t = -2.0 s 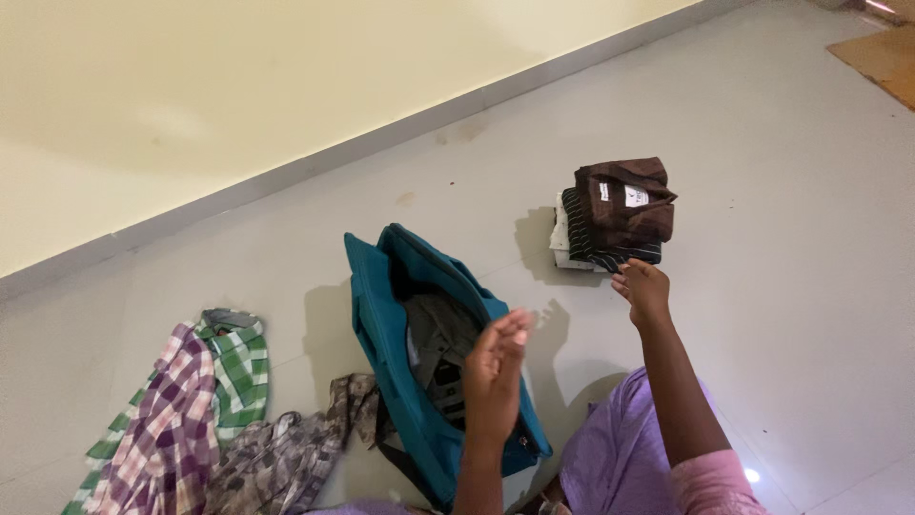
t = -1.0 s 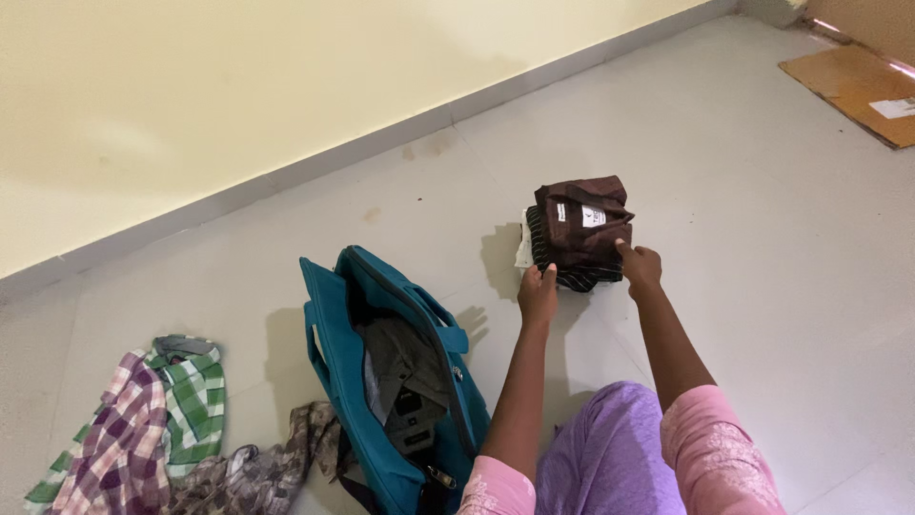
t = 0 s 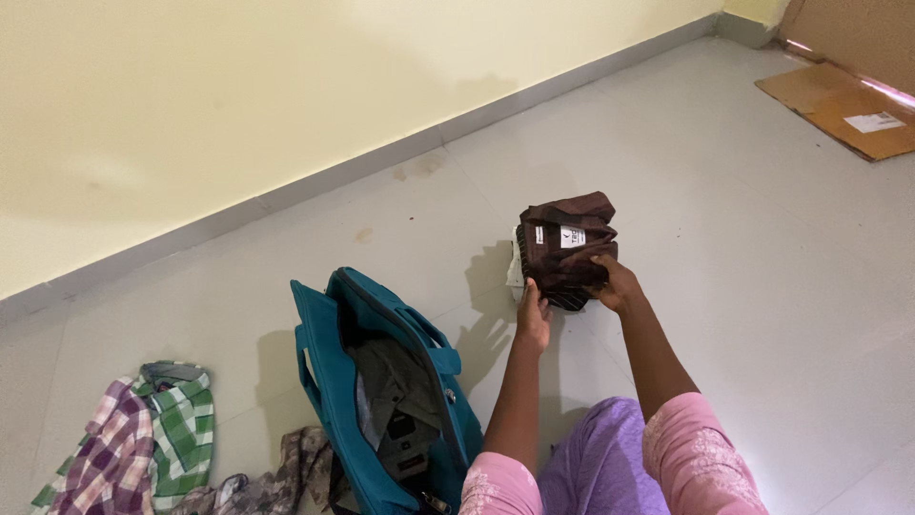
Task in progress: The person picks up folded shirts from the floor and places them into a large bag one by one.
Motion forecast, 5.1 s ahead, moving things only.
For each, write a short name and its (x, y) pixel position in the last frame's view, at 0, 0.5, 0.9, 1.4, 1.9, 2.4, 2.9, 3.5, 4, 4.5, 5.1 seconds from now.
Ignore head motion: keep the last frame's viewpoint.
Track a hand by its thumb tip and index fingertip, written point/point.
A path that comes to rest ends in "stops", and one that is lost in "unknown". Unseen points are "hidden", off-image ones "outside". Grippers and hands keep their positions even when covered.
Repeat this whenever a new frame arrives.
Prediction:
folded brown checked shirt: (566, 239) (575, 230) (572, 228) (568, 250) (544, 284) (473, 302) (384, 352) (358, 377) (377, 366) (383, 373) (386, 374)
left hand: (529, 276)/(530, 281) (521, 272)/(526, 274) (521, 264)/(531, 261) (525, 280)/(529, 271) (509, 322)/(506, 307) (436, 358)/(437, 341) (341, 412)/(342, 379) (297, 423)/(309, 390) (308, 415)/(305, 391) (318, 414)/(313, 392) (309, 424)/(307, 396)
right hand: (594, 254)/(589, 254) (600, 253)/(596, 248) (606, 256)/(601, 245) (604, 281)/(597, 270) (606, 306)/(589, 307) (564, 269)/(526, 273) (434, 337)/(427, 334) (404, 369)/(396, 372) (403, 365)/(404, 350) (411, 368)/(408, 352) (408, 372)/(408, 358)

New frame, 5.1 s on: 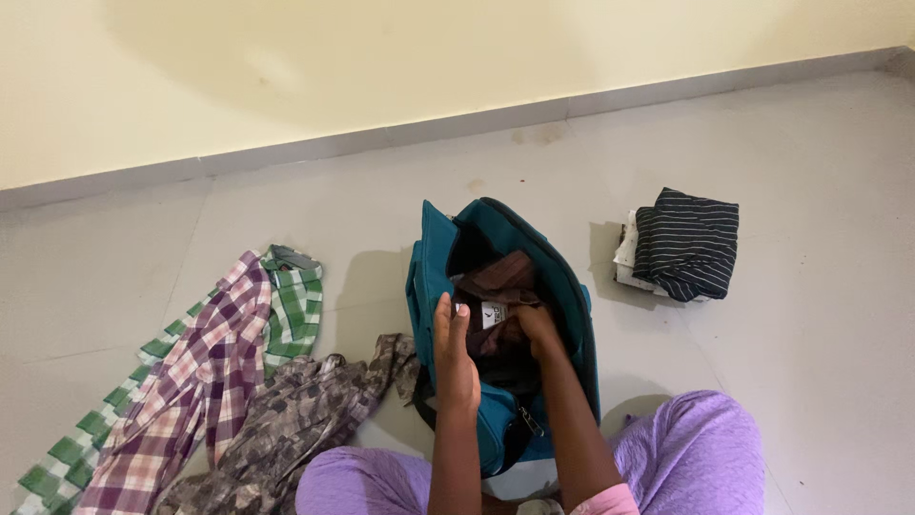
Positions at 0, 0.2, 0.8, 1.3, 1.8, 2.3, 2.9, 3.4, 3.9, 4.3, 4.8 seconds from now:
folded brown checked shirt: (496, 305) (496, 306) (496, 311) (491, 316) (492, 324) (496, 326) (494, 323) (512, 336) stops
left hand: (463, 310)/(444, 296) (464, 309)/(444, 295) (460, 310)/(443, 295) (461, 313)/(443, 299) (464, 315)/(444, 300) (468, 314)/(447, 300) (481, 315)/(457, 298) (490, 318)/(466, 300) (552, 334)/(544, 311) (603, 336)/(591, 310) (604, 339)/(589, 312)
right hand: (509, 311)/(508, 300) (511, 310)/(511, 301) (513, 305)/(538, 277) (507, 305)/(516, 280) (502, 320)/(524, 296) (501, 320)/(521, 297) (499, 325)/(511, 294) (586, 332)/(568, 322) (672, 332)/(657, 325) (665, 298)/(658, 299) (680, 276)/(670, 291)

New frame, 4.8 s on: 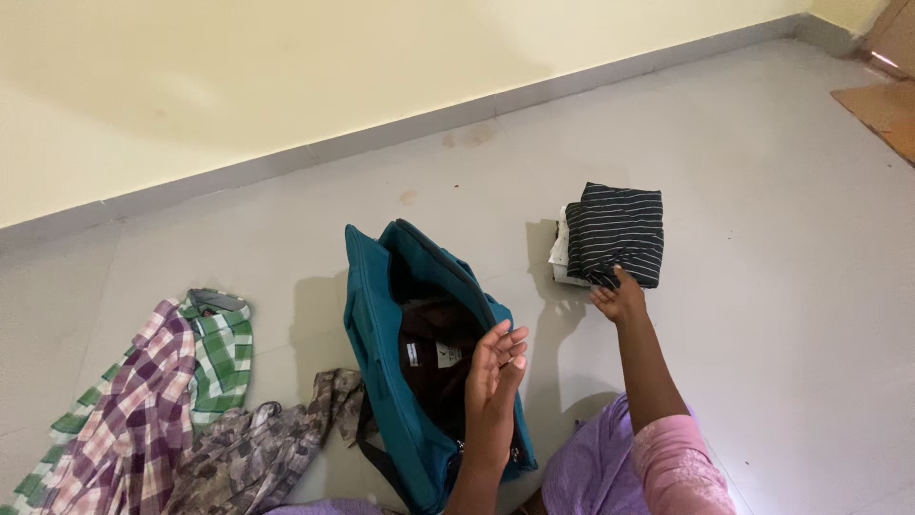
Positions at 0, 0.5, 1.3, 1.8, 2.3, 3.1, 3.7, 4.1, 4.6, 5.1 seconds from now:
folded black pinstriped shirt: (615, 236) (618, 234) (619, 233) (620, 232) (621, 232) (622, 231) (625, 224) (623, 224) (612, 250) (612, 290)
left hand: (519, 355)/(509, 324) (547, 361)/(549, 343) (551, 370)/(558, 357) (550, 369)/(557, 359) (551, 373)/(559, 361) (554, 372)/(563, 360) (554, 372)/(563, 361) (565, 374)/(570, 360) (578, 365)/(579, 354) (529, 351)/(542, 348)
right hand: (616, 263)/(611, 278) (621, 260)/(610, 276) (617, 258)/(618, 268) (628, 253)/(626, 263) (624, 254)/(623, 262) (628, 257)/(629, 259) (638, 250)/(637, 247) (642, 259)/(638, 254) (649, 291)/(639, 288) (676, 324)/(658, 320)

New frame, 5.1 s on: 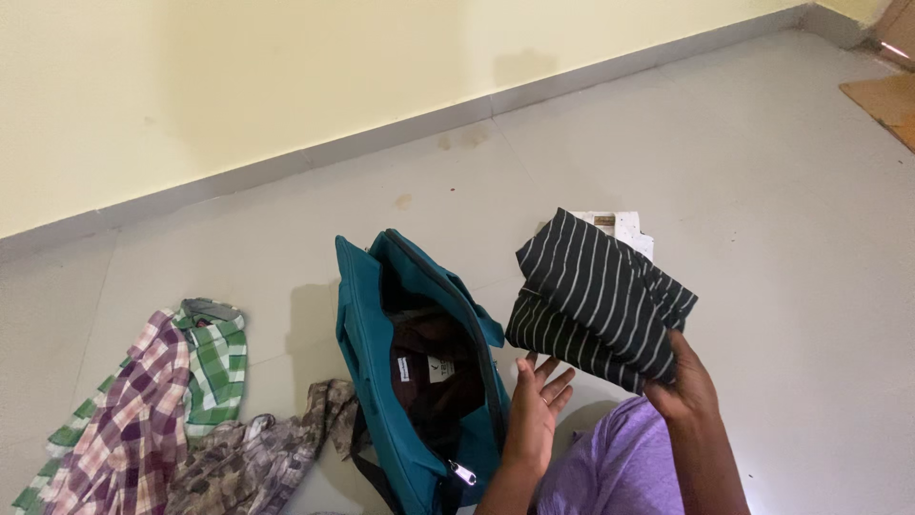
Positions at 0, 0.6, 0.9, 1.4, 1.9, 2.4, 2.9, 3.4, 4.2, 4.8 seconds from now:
folded black pinstriped shirt: (600, 302) (606, 317) (574, 314) (501, 319) (464, 300) (437, 307) (419, 319) (407, 325) (420, 335) (425, 335)
left hand: (518, 364)/(532, 357) (471, 363)/(507, 347) (431, 361)/(482, 334) (360, 362)/(412, 338) (355, 341)/(371, 336) (357, 338)/(369, 324) (361, 333)/(356, 343) (369, 335)/(358, 333) (399, 343)/(386, 337) (413, 340)/(370, 327)
right hand: (669, 332)/(651, 327) (700, 352)/(678, 341) (673, 337)/(657, 327) (585, 320)/(568, 313) (530, 295)/(523, 293) (495, 292)/(489, 295) (463, 307)/(483, 300) (453, 317)/(459, 301) (468, 330)/(469, 324) (473, 328)/(474, 325)

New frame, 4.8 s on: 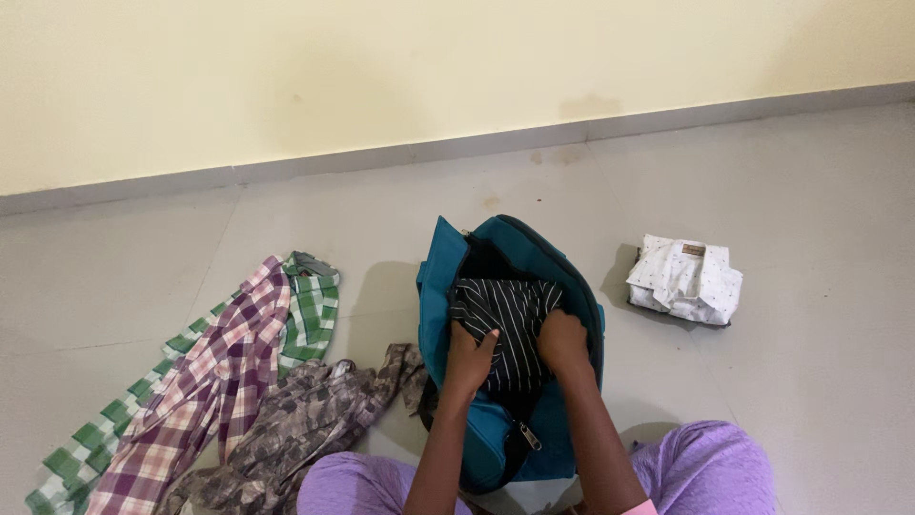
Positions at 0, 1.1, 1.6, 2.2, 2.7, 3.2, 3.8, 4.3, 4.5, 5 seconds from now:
folded black pinstriped shirt: (505, 329) (508, 331) (509, 333) (507, 334) (518, 338) (515, 342) stops
left hand: (497, 329)/(456, 311) (514, 361)/(475, 323) (507, 362)/(477, 328) (503, 358)/(472, 317) (503, 353)/(466, 318) (511, 351)/(471, 317) (557, 337)/(502, 307) (576, 338)/(526, 308) (588, 336)/(544, 306) (643, 348)/(599, 310)
right hand: (551, 332)/(551, 330) (525, 340)/(535, 303) (519, 335)/(532, 309) (514, 333)/(519, 300) (486, 370)/(486, 337) (474, 363)/(479, 325) (511, 351)/(513, 316) (559, 333)/(548, 320) (584, 329)/(574, 315) (662, 336)/(645, 323)

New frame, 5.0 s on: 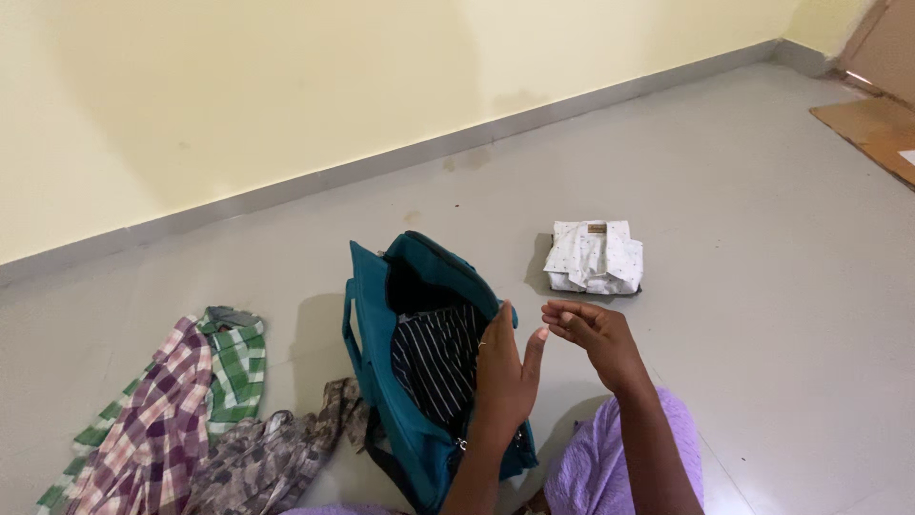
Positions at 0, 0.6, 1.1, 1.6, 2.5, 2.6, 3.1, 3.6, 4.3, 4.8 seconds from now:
left hand: (543, 331)/(504, 303) (606, 335)/(562, 305) (594, 310)/(566, 297) (582, 293)/(567, 286) (567, 295)/(556, 299) (565, 295)/(555, 297) (567, 295)/(556, 298) (566, 294)/(553, 300) (569, 296)/(557, 302) (565, 301)/(562, 302)
right hand: (566, 315)/(551, 306) (617, 310)/(606, 303) (631, 300)/(627, 292) (621, 286)/(632, 278) (615, 263)/(616, 277) (613, 264)/(614, 273) (615, 269)/(617, 274) (607, 266)/(617, 269) (609, 266)/(616, 263) (610, 262)/(619, 256)

